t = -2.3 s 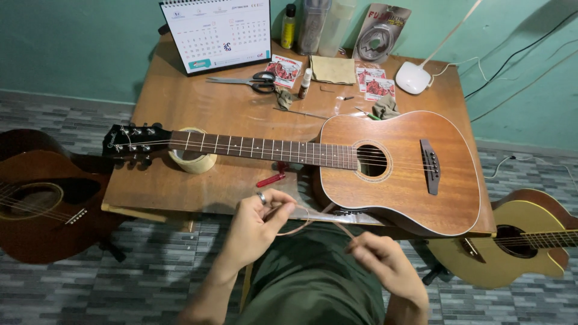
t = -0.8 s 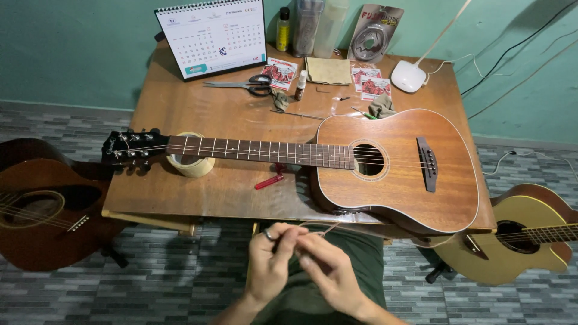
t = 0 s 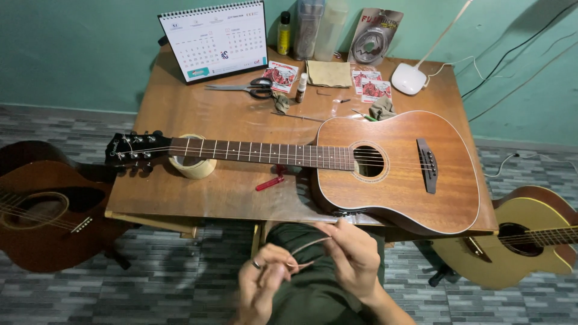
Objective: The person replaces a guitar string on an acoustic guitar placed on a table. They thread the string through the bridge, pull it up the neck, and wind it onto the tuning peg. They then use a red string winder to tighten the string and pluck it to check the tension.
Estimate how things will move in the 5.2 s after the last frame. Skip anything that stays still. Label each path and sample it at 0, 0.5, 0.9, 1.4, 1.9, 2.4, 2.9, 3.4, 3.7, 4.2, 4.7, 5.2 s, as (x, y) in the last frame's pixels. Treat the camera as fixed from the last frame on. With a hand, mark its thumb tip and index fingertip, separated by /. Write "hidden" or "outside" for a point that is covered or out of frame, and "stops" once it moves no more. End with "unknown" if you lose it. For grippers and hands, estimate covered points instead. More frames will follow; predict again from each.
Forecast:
bronze guitar string: (309, 245) (279, 236) (296, 242) (293, 231) (298, 255) (297, 260) (305, 265) (279, 274) (267, 285) (270, 251) (236, 264) (282, 199)
left hand: (282, 265)/(294, 265) (302, 275)/(297, 254) (287, 249)/(303, 233) (283, 240)/(275, 246) (291, 247)/(303, 242) (288, 238)/(285, 220) (286, 247)/(297, 251) (170, 253)/(175, 249) (249, 208)/(260, 201) (175, 221)/(170, 190) (290, 219)/(312, 212) (163, 231)/(181, 215)
right hand: (328, 238)/(320, 222) (303, 251)/(293, 239) (308, 235)/(309, 234) (305, 231)/(304, 230) (311, 232)/(308, 231) (305, 232)/(299, 226) (324, 243)/(319, 251) (406, 319)/(398, 318) (295, 308)/(297, 310) (310, 251)/(311, 254) (317, 236)/(320, 219) (428, 177)/(423, 172)

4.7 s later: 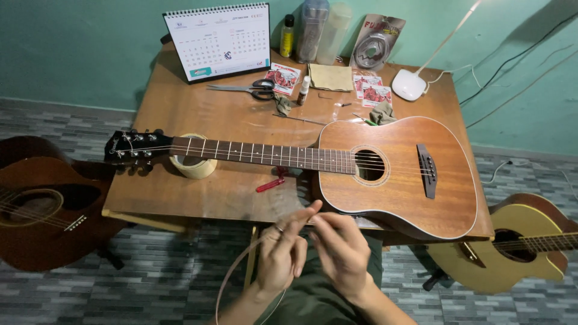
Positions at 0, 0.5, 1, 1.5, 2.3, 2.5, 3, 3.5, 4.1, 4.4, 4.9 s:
bronze guitar string: (237, 264) (284, 199) (251, 192) (248, 185) (259, 184) (253, 185) (260, 183) (254, 171) (275, 171) (270, 156) (266, 172)
small black bridge pin: (346, 105) (346, 105) (346, 105) (346, 105) (363, 89) (437, 130) (442, 181) (434, 184) hidden hidden hidden
left hand: (292, 220)/(313, 213) (163, 229)/(181, 214) (117, 208)/(128, 196) (134, 193)/(147, 186) (176, 151)/(174, 147) (176, 150)/(176, 146) (174, 152)/(174, 147) (142, 156)/(144, 149) (142, 156)/(139, 155) (172, 172)/(167, 173) (152, 167)/(152, 166)
right hand: (317, 237)/(321, 220) (427, 181)/(422, 176) (446, 180)/(440, 173) (439, 182)/(437, 166) (366, 96)/(362, 93) (433, 134)/(431, 129) (441, 181)/(444, 178) (434, 202)/(432, 182) (428, 187)/(424, 178) (198, 182)/(196, 167) (170, 180)/(177, 177)

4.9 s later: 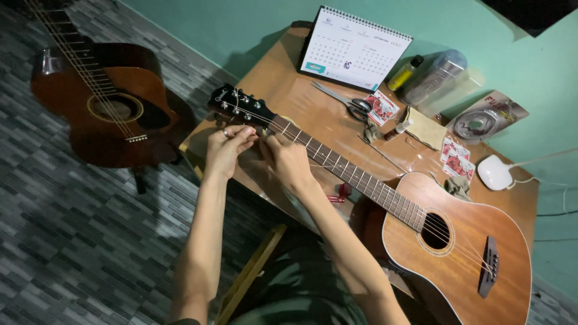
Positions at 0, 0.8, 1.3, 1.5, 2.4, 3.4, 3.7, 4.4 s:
bronze guitar string: (348, 185) (346, 198) (349, 199) (350, 209) (346, 193) (354, 190) (352, 189) (351, 184)
left hand: (252, 129)/(251, 127) (241, 122)/(242, 115) (238, 119)/(238, 111) (236, 118)/(236, 110) (246, 113)/(242, 111) (244, 108)/(249, 104) (241, 112)/(241, 107) (243, 110)/(240, 104)
right hand: (263, 148)/(269, 148) (252, 131)/(253, 133) (252, 126)/(254, 126) (255, 130)/(256, 120) (252, 127)/(256, 124) (250, 118)/(252, 121) (257, 142)/(257, 128) (284, 138)/(278, 132)

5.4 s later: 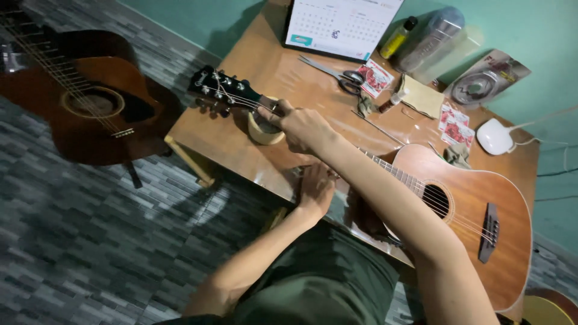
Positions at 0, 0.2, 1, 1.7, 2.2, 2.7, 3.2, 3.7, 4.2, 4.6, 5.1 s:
red string winder: (303, 166) (304, 164) (224, 119) (216, 115) (217, 114) (224, 121) (224, 120) (224, 119) (220, 114) (223, 118) (218, 117)
left hand: (337, 181)/(331, 177) (305, 179)/(301, 173) (231, 126)/(225, 123) (220, 127)/(215, 128) (221, 132)/(216, 126) (235, 137)/(233, 137) (234, 132)/(231, 128) (236, 129)/(234, 124) (231, 123)/(229, 119) (234, 133)/(232, 130) (225, 129)/(222, 130)

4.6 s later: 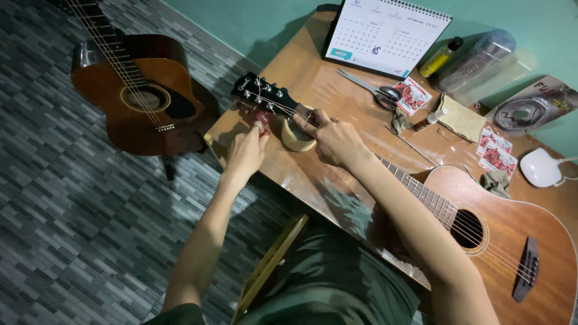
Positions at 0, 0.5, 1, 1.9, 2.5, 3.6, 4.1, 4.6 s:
left hand: (267, 138)/(265, 136) (258, 134)/(256, 134) (250, 114)/(247, 114) (272, 134)/(269, 132) (269, 134)/(265, 133) (250, 123)/(245, 121) stops
right hand: (322, 146)/(296, 119) (321, 147)/(296, 120) (321, 146)/(296, 120) (321, 148)/(296, 120) (321, 148)/(295, 118) (281, 112)/(280, 108) (282, 116)/(285, 110) (282, 116)/(283, 113)

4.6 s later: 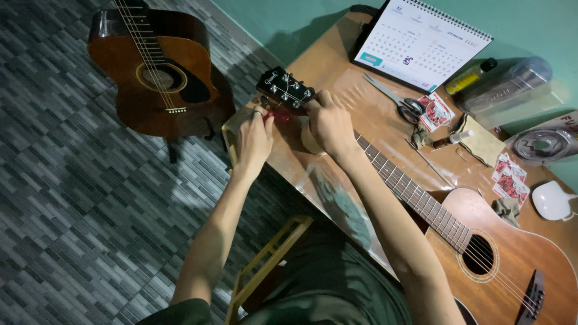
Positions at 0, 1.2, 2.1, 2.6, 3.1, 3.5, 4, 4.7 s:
bronze guitar string: (402, 195) (405, 196) (407, 194) (408, 193) (387, 175) (386, 185) (396, 193) (391, 192)
red string winder: (277, 115) (280, 115) (281, 117) (286, 123) (269, 112) (269, 116) (282, 121) (274, 116)
left hand: (274, 120)/(269, 117) (276, 115)/(268, 112) (292, 123)/(287, 120) (294, 137)/(287, 134) (272, 110)/(267, 108) (272, 114)/(268, 112) (285, 134)/(282, 132) (270, 119)/(270, 119)
right hand: (308, 115)/(310, 112) (339, 147)/(322, 123) (341, 144)/(323, 123) (342, 147)/(325, 124) (427, 226)/(434, 209) (475, 265)/(476, 261) (455, 266)/(472, 258) (458, 267)/(470, 260)

